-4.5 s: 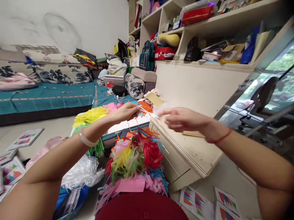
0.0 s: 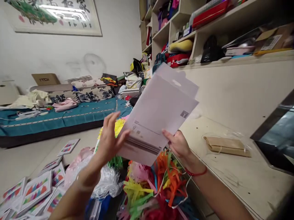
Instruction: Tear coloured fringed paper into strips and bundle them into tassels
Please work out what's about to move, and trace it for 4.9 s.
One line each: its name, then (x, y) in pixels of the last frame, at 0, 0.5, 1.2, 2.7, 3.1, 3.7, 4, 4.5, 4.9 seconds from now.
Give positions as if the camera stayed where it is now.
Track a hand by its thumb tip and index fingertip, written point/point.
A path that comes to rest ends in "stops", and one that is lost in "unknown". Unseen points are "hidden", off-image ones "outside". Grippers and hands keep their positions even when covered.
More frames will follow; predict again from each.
white cardboard packaging envelope: (158, 115) (153, 122) (161, 136) (143, 102) (141, 117) (153, 123) (153, 125) (153, 127) (151, 131)
left hand: (132, 132)/(130, 125) (142, 126)/(140, 130) (147, 134)/(149, 130) (131, 126)/(135, 128) (127, 114)/(127, 111) (129, 115)/(127, 116) (129, 116)/(127, 115) (130, 117)/(128, 115) (129, 118)/(127, 117)
right hand: (160, 128)/(157, 127) (156, 113)/(161, 110) (155, 124)/(153, 124) (163, 122)/(160, 129) (161, 124)/(161, 113) (176, 111)/(177, 109) (176, 113)/(176, 111) (175, 111)/(176, 110) (169, 113)/(171, 106)

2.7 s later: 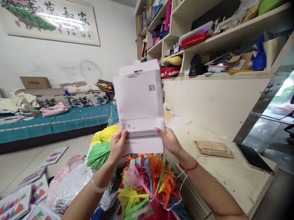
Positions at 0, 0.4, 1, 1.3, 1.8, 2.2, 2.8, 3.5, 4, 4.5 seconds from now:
white cardboard packaging envelope: (140, 109) (137, 122) (149, 127) (149, 129) (149, 131) (146, 134) (145, 137) (143, 135) (146, 135) (151, 137)
left hand: (128, 131)/(132, 132) (125, 119)/(124, 117) (127, 119)/(125, 121) (128, 120)/(125, 120) (128, 121)/(126, 120) (127, 122)/(125, 122) (124, 123)/(123, 122) (122, 119)/(124, 122) (126, 121)/(126, 121) (133, 126)/(133, 122)
right hand: (158, 126)/(154, 133) (156, 128)/(156, 118) (169, 116)/(170, 115) (168, 118)/(169, 117) (168, 117)/(169, 116) (162, 118)/(164, 113) (161, 118)/(159, 116) (156, 120)/(155, 121) (160, 115)/(157, 116) (161, 116)/(158, 113)

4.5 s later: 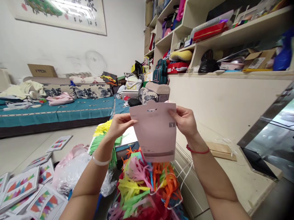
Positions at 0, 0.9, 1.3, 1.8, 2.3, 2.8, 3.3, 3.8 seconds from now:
white cardboard packaging envelope: (155, 132) (166, 157) (160, 137) (156, 150) (154, 149) (143, 150) (134, 165) (142, 172)
left hand: (138, 120)/(138, 117) (139, 135)/(146, 128) (152, 122)/(153, 122) (150, 128)/(158, 129) (118, 144)/(126, 139) (128, 111)/(124, 123) (147, 122)/(140, 133) (146, 129)/(146, 136)
right hand: (167, 111)/(164, 109) (187, 130)/(174, 127) (172, 124)/(162, 119) (167, 130)/(159, 124) (169, 123)/(162, 119) (169, 115)/(162, 122) (150, 143)/(151, 135) (160, 147)/(156, 146)

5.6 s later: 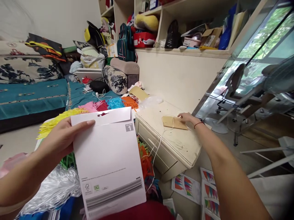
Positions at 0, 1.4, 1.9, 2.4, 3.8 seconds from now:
white cardboard packaging envelope: (110, 162) (108, 176) (111, 183) (112, 191) (111, 192)
tan folded sticker backing sheet: (175, 123) (117, 134) (118, 147) (125, 157) (121, 161)
left hand: (101, 119)/(99, 117) (102, 125)/(108, 121) (106, 139)/(108, 138) (104, 146)/(106, 142) (108, 141)/(106, 144)
right hand: (181, 120)/(179, 117) (144, 114)/(146, 110) (150, 134)/(146, 116) (152, 148)/(151, 133) (141, 135)/(141, 132)

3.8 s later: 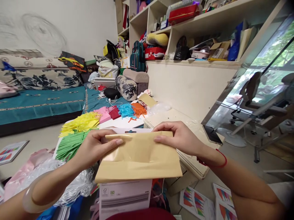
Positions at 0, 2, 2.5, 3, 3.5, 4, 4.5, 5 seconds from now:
white cardboard packaging envelope: (126, 186) (123, 168) (119, 169) (105, 178) (112, 176) (117, 172) (123, 168) (159, 120)
tan folded sticker backing sheet: (139, 156) (165, 125) (168, 125) stops
left hand: (124, 140)/(122, 144) (125, 133)/(128, 136) (123, 135)/(126, 120) (120, 136)/(124, 122) (121, 137)/(123, 123) (121, 136)/(123, 124) (120, 130)/(120, 119) (130, 122)/(129, 117)
right hand: (154, 138)/(153, 135) (179, 113)/(190, 91) (164, 118)/(164, 116) (128, 139)/(126, 139) (125, 141)/(127, 125) (122, 141)/(132, 113) (128, 135)/(141, 112) (166, 108)/(166, 108)

